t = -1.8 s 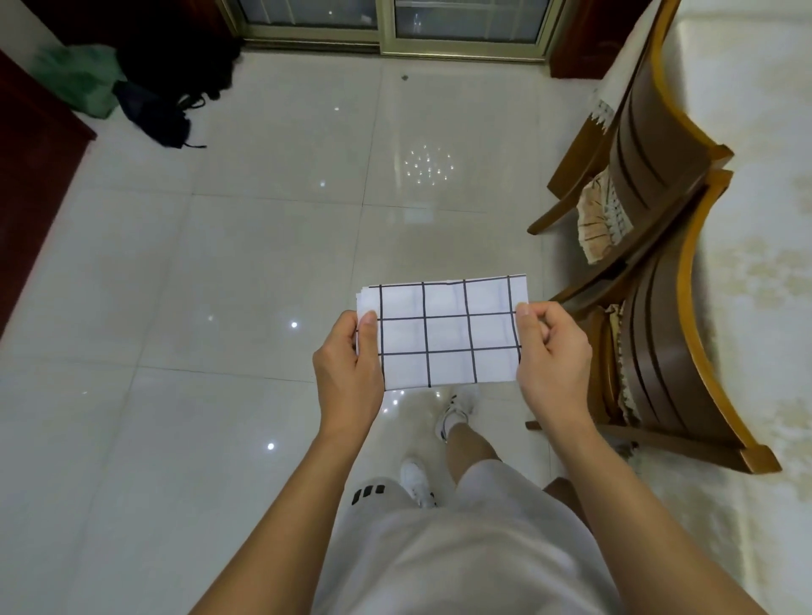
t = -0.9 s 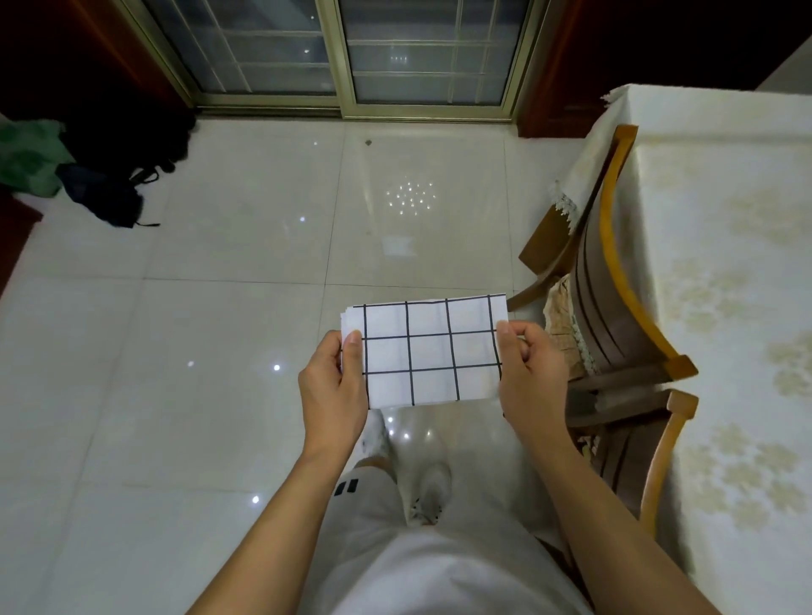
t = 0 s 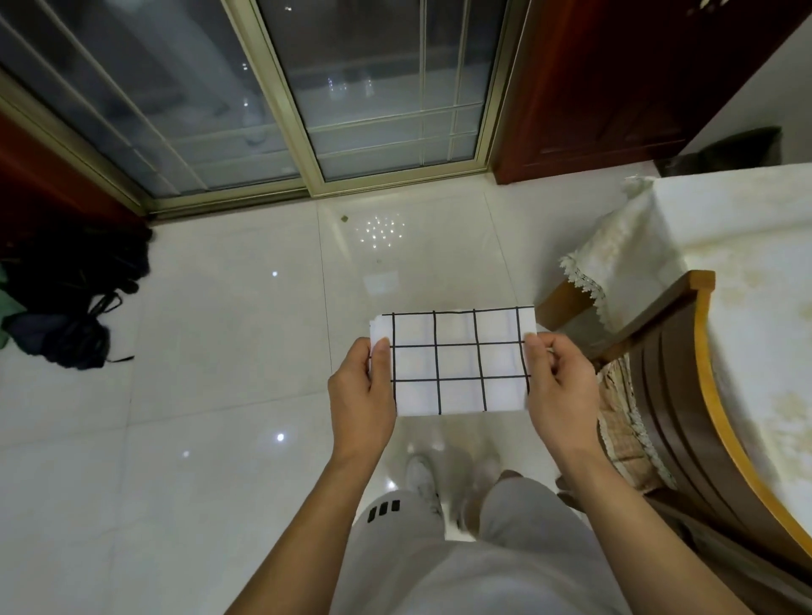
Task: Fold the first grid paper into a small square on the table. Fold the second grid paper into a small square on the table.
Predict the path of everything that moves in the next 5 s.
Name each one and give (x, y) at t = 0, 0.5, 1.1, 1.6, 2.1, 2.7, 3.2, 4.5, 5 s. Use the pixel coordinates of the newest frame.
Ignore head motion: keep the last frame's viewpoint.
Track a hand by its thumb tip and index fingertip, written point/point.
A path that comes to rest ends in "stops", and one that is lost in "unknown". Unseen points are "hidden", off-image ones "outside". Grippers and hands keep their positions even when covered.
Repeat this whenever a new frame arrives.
white grid paper: (455, 361) (526, 244) (655, 173) (765, 182) (810, 195) (801, 240) (780, 250) outside outside
left hand: (383, 342)/(378, 380) (473, 212)/(466, 239) (621, 126)/(609, 149) (751, 130)/(727, 140) (808, 145)/(785, 137) (788, 196)/(776, 196) (775, 206)/(767, 203) outside outside
right hand: (533, 338)/(524, 361) (598, 232)/(587, 246) (734, 178)/(715, 188) outside/(811, 221) outside outside outside outside outside

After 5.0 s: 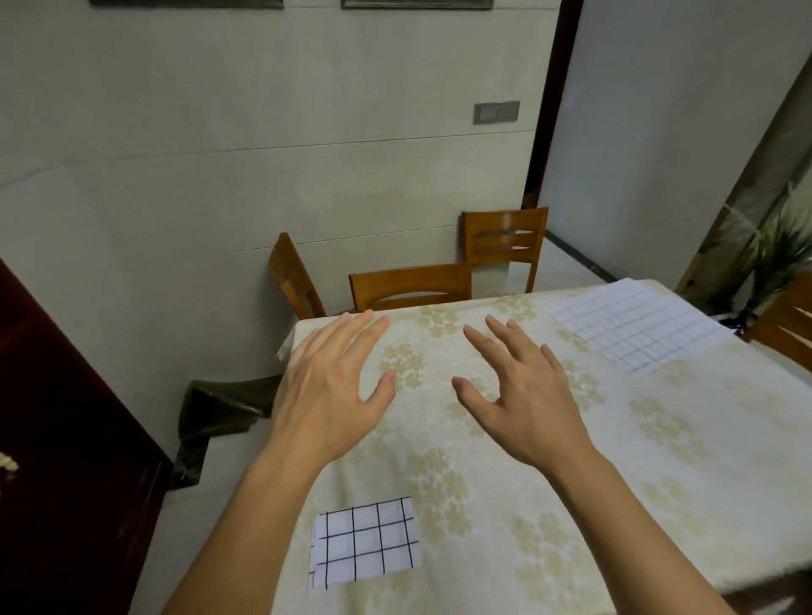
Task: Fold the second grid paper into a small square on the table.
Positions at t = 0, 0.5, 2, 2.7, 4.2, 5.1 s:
left hand: (394, 370)/(384, 318) (493, 429)/(501, 363) unknown
right hand: (461, 375)/(467, 324) (557, 434)/(592, 375) unknown

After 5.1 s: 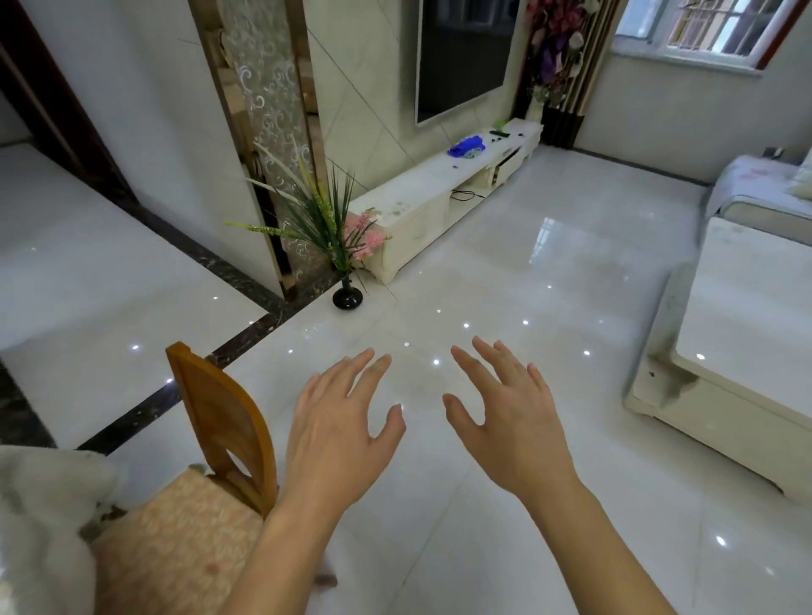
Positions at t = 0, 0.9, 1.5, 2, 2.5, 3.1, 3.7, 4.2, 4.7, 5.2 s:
left hand: (397, 402)/(383, 355) (330, 224)/(311, 210) (255, 211)/(234, 207) (147, 199)/(124, 195) (43, 230)/(6, 233) outside outside outside outside outside
right hand: (449, 398)/(457, 349) (353, 209)/(343, 199) (273, 195)/(262, 191) (158, 184)/(146, 176) (50, 217)/(26, 213) outside outside outside outside outside

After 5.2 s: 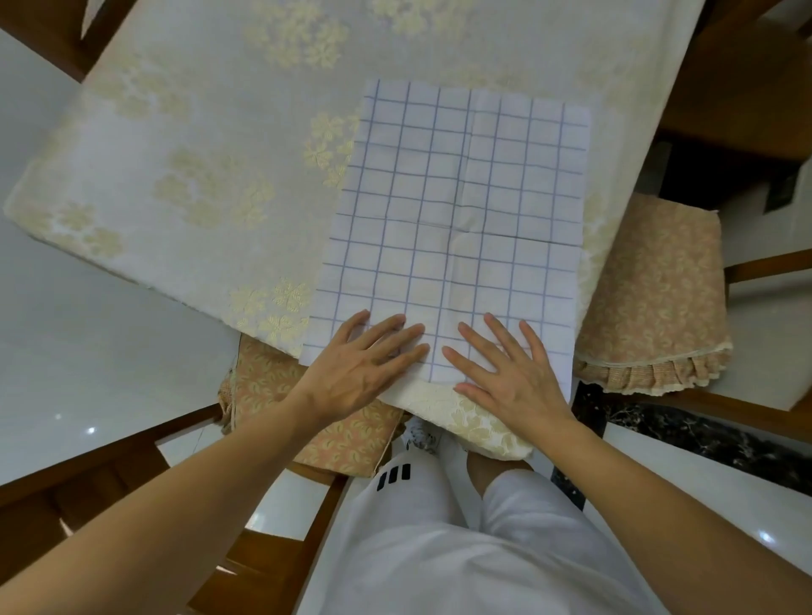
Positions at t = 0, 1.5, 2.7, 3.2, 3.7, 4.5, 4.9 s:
white grid paper: (457, 233) (481, 326) (451, 260) (437, 262) stops
left hand: (392, 376)/(419, 341) (433, 488)/(438, 430) (366, 207)/(363, 174) (394, 253)/(383, 217) (387, 249)/(369, 211) (408, 308)/(388, 266) (404, 312)/(384, 270)
right hand: (461, 381)/(451, 345) (610, 435)/(557, 397) (480, 159)/(472, 122) (485, 223)/(493, 187) (483, 213)/(496, 171) (494, 275)/(511, 228) (502, 271)/(521, 223)

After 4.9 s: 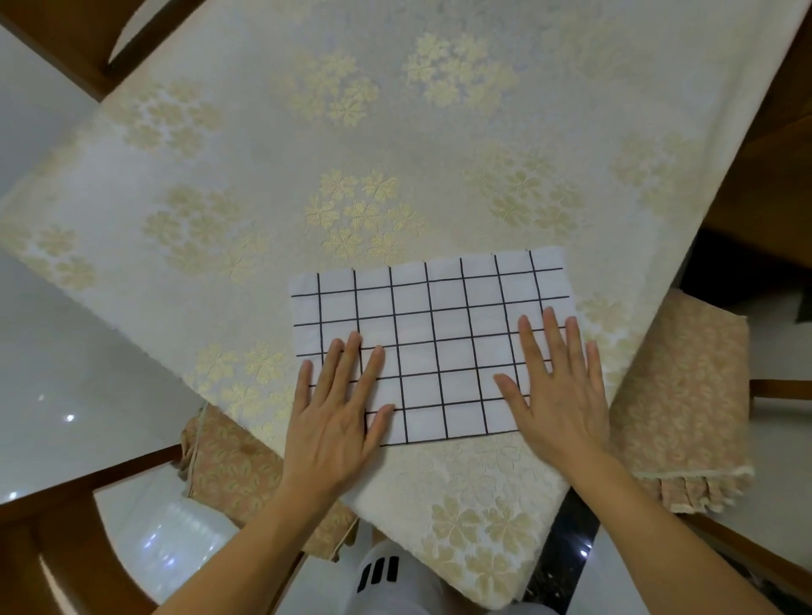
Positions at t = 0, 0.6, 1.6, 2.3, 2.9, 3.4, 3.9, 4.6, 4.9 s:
white grid paper: (436, 350) (434, 367) (453, 357) (471, 360) (513, 361) (491, 357) (459, 346) (443, 361) (438, 364)
left hand: (385, 406)/(372, 353) (501, 340)/(536, 326) (580, 325)/(585, 311) (583, 320)/(597, 316) (605, 255)/(628, 262) (429, 326)/(462, 324) (365, 354)/(408, 335) (427, 344)/(421, 292) (422, 347)/(412, 290)
right hand: (504, 375)/(532, 323) (582, 395)/(591, 369) (569, 368)/(592, 371) (616, 358)/(623, 358) (671, 337)/(637, 322) (484, 467)/(464, 419) (388, 451)/(385, 413) (456, 334)/(475, 290) (439, 327)/(469, 272)

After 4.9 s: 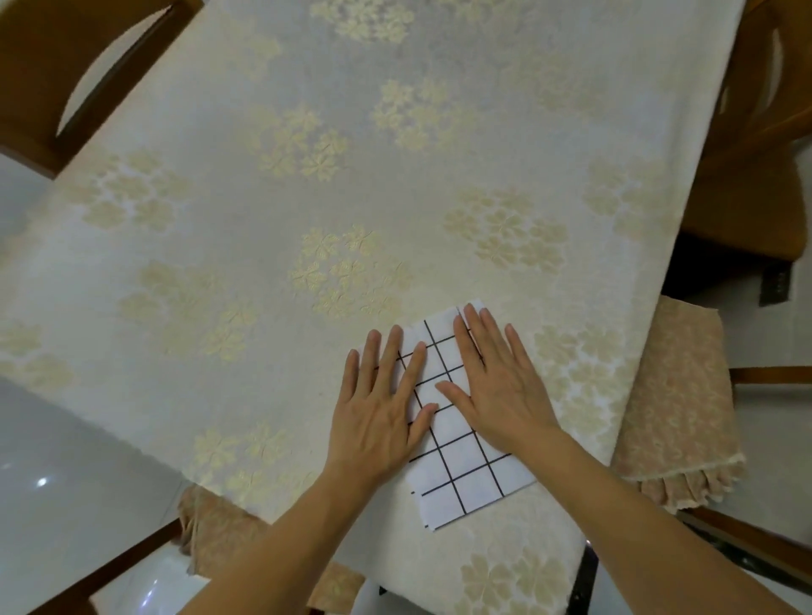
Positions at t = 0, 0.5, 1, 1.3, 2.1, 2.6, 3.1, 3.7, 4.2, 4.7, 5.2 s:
white grid paper: (447, 418) (453, 418) (456, 409) (461, 410) (461, 411) (462, 411) (458, 400) (430, 243) (451, 377) (481, 479) (474, 457)
left hand: (429, 402)/(411, 345) (429, 388)/(395, 334) (461, 451)/(427, 401) (460, 454)/(412, 405) (397, 353)/(392, 323) (422, 343)/(408, 320) (410, 331)/(409, 318) (363, 252)/(379, 191) (435, 467)/(445, 418) (475, 586)/(487, 519) (423, 444)/(422, 407)
right hand: (443, 380)/(465, 320) (444, 362)/(470, 302) (471, 439)/(487, 366) (485, 445)/(498, 371) (460, 330)/(450, 310) (449, 319)/(452, 319) (446, 327)/(431, 320) (467, 218)/(448, 190) (513, 434)/(485, 413) (559, 525)/(547, 514) (499, 401)/(484, 374)

